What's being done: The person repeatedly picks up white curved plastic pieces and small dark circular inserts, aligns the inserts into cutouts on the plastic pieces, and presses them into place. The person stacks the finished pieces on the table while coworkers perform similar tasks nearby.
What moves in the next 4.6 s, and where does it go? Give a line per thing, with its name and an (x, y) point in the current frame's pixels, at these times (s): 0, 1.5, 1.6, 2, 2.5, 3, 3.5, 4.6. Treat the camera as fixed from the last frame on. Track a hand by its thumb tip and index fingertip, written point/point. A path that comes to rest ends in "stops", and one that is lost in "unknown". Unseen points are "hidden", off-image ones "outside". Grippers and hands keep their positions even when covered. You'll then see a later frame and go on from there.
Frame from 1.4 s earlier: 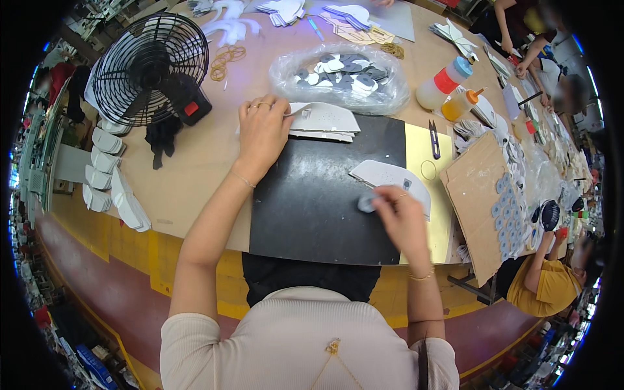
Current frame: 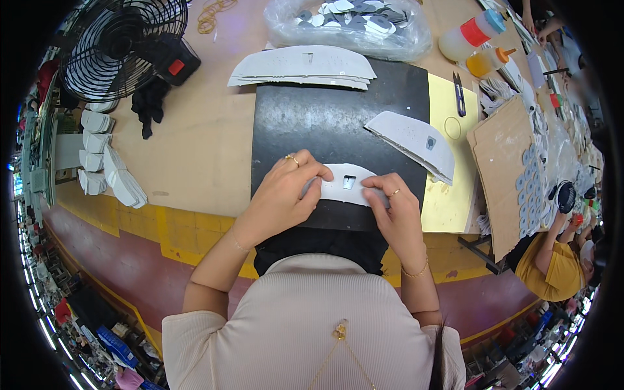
left hand: (324, 183)/(325, 179) (338, 192)/(327, 177) (338, 193)/(326, 178) (337, 189)/(326, 175) (337, 180)/(327, 172) (332, 181)/(336, 165) (327, 198)/(344, 169) (323, 204)/(341, 186)
right hand: (368, 190)/(368, 183) (359, 190)/(367, 183) (359, 191)/(367, 184) (359, 188)/(367, 181) (358, 187)/(366, 180) (361, 187)/(366, 171) (365, 205)/(357, 177) (371, 212)/(355, 183)

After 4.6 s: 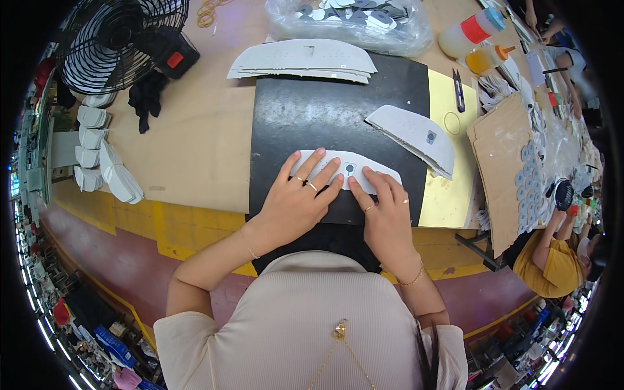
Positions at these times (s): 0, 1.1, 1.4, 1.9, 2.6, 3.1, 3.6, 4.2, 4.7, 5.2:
white curved piece with cutout: (346, 170) (389, 149) (415, 132) stops
small round insert with dark center: (350, 170) (398, 151) (430, 134) stops
white curved piece with cutout: (305, 56) (305, 56) (305, 56) (305, 56) (310, 51) (271, 74) (342, 235) (342, 228) (336, 214) (337, 180)
small round insert with dark center: hidden hidden hidden hidden (537, 144) (339, 177) stops
left hand: (322, 198)/(340, 179) (291, 56)/(277, 41) (290, 56)/(275, 39) (282, 58)/(271, 39) (280, 60)/(279, 54) (262, 89)/(266, 75) (331, 233)/(329, 228) (330, 231)/(325, 227) (318, 205)/(317, 201) (325, 187)/(321, 171)
right hand: (370, 206)/(355, 177) (416, 157)/(419, 153) (441, 137)/(446, 132) (525, 146)/(527, 138) (540, 149)/(543, 146) (346, 176)/(343, 162) (359, 243)/(358, 204) (360, 222)/(358, 210) (363, 217)/(367, 209) (366, 184)/(362, 178)

